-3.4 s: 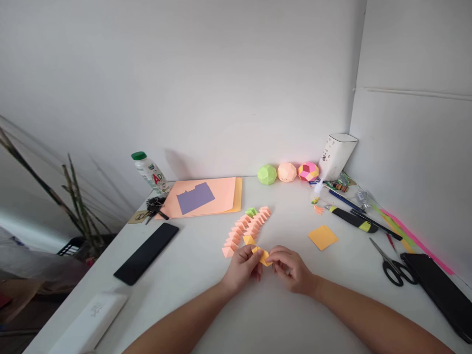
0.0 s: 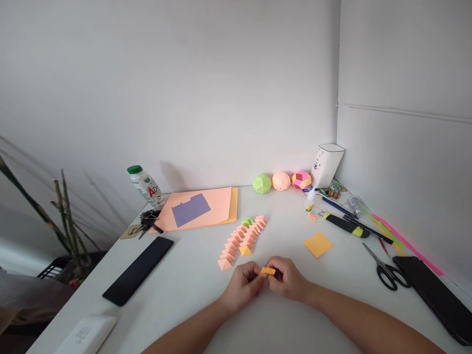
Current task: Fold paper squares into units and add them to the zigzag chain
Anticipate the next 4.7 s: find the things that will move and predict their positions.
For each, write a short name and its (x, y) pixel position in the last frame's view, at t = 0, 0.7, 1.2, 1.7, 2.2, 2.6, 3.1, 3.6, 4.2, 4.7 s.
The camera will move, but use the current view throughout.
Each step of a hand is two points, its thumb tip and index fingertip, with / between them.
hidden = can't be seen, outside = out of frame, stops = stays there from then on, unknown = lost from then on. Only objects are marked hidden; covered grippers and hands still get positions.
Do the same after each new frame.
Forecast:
small orange folded paper unit: (268, 271) (263, 263) (263, 265) (262, 262) (263, 264) (266, 271) (265, 269) (262, 270) (259, 265) (260, 265)
left hand: (268, 273)/(258, 281) (260, 261)/(257, 275) (260, 259)/(263, 270) (262, 265)/(268, 260) (264, 270)/(266, 255) (263, 276)/(268, 256) (261, 274)/(266, 263) (264, 274)/(264, 258) (259, 259)/(258, 274) (261, 262)/(258, 274)
right hand: (269, 279)/(271, 279) (268, 269)/(274, 273) (269, 270)/(269, 272) (268, 268)/(263, 271) (267, 269)/(268, 262) (269, 277)/(273, 278) (271, 278)/(272, 279) (267, 269)/(267, 267) (266, 277)/(266, 275) (270, 272)/(263, 272)

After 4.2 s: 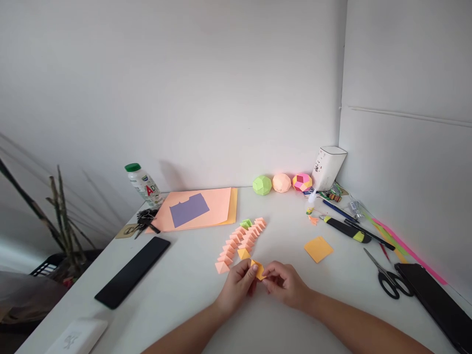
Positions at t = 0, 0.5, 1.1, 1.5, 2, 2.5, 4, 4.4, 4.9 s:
left hand: (258, 263)/(257, 279) (260, 267)/(257, 279) (262, 266)/(261, 279) (262, 268)/(264, 280) (265, 274)/(263, 285) (265, 272)/(262, 284) (262, 273)/(253, 285) (257, 264)/(253, 289) (256, 263)/(257, 279)

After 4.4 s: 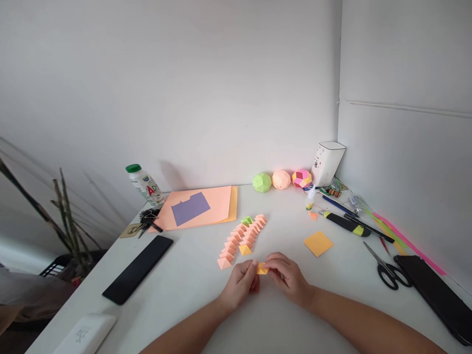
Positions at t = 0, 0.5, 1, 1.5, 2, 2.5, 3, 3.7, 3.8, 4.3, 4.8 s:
small orange folded paper unit: (262, 268) (263, 262) (264, 263) (262, 264) (267, 252) (256, 259) (245, 251) stops
left hand: (258, 259)/(254, 283) (257, 258)/(258, 273) (259, 260)/(256, 268) (258, 256)/(257, 264) (256, 259)/(261, 260) unknown
right hand: (271, 270)/(264, 271) (268, 267)/(264, 267) (268, 262)/(269, 270) (268, 263)/(269, 272) (273, 253)/(270, 261) (265, 259)/(266, 264) (251, 253)/(250, 255) (251, 254)/(251, 249) (251, 254)/(251, 250) (273, 259)/(269, 258) (319, 251)/(319, 253)

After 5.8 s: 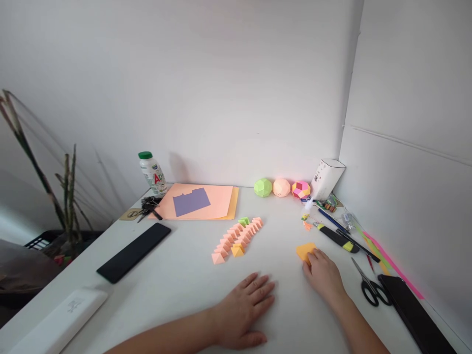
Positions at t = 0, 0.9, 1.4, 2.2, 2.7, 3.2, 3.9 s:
right hand: (307, 259)/(307, 261) (306, 257)/(308, 264) (307, 257)/(308, 265) (307, 255)/(308, 257) (309, 261)/(308, 264) (318, 264)/(312, 269) (308, 255)/(314, 271)

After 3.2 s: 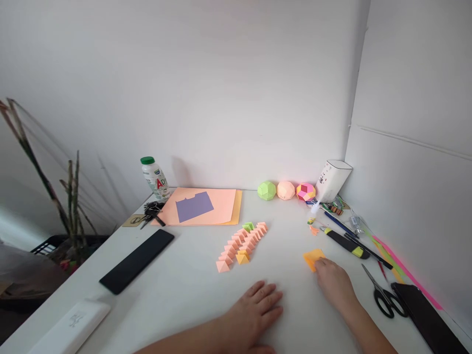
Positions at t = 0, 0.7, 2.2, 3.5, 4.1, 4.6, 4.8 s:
orange paper square: (313, 259) (315, 257) (264, 289) (267, 292) (267, 283) stops
left hand: outside/(285, 311) outside/(286, 312) (265, 279)/(262, 287) (264, 276)/(262, 286) (266, 280)/(263, 295) (270, 287)/(270, 291) (267, 282)/(267, 289)
right hand: (327, 272)/(320, 278) (317, 263)/(323, 280) (269, 286)/(270, 272) (270, 303)/(264, 305) (271, 291)/(268, 294) (271, 284)/(271, 280) (270, 282)/(269, 273)

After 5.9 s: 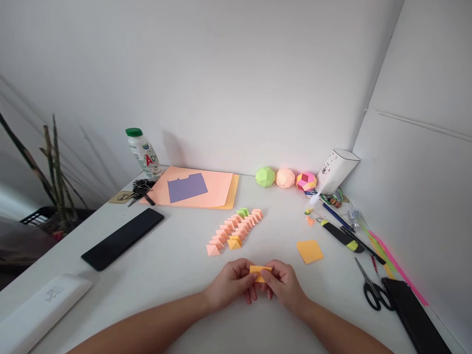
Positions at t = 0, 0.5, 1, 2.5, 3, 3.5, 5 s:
left hand: (260, 272)/(258, 277) (261, 274)/(257, 281) (264, 280)/(258, 288) (262, 279)/(256, 285) (254, 259)/(252, 271) (256, 265)/(255, 273) (255, 260)/(253, 270)
right hand: (263, 269)/(264, 280) (263, 270)/(264, 280) (263, 272)/(264, 281) (261, 278)/(261, 283) (264, 270)/(259, 277) (263, 273)/(254, 271) (262, 276)/(258, 280)

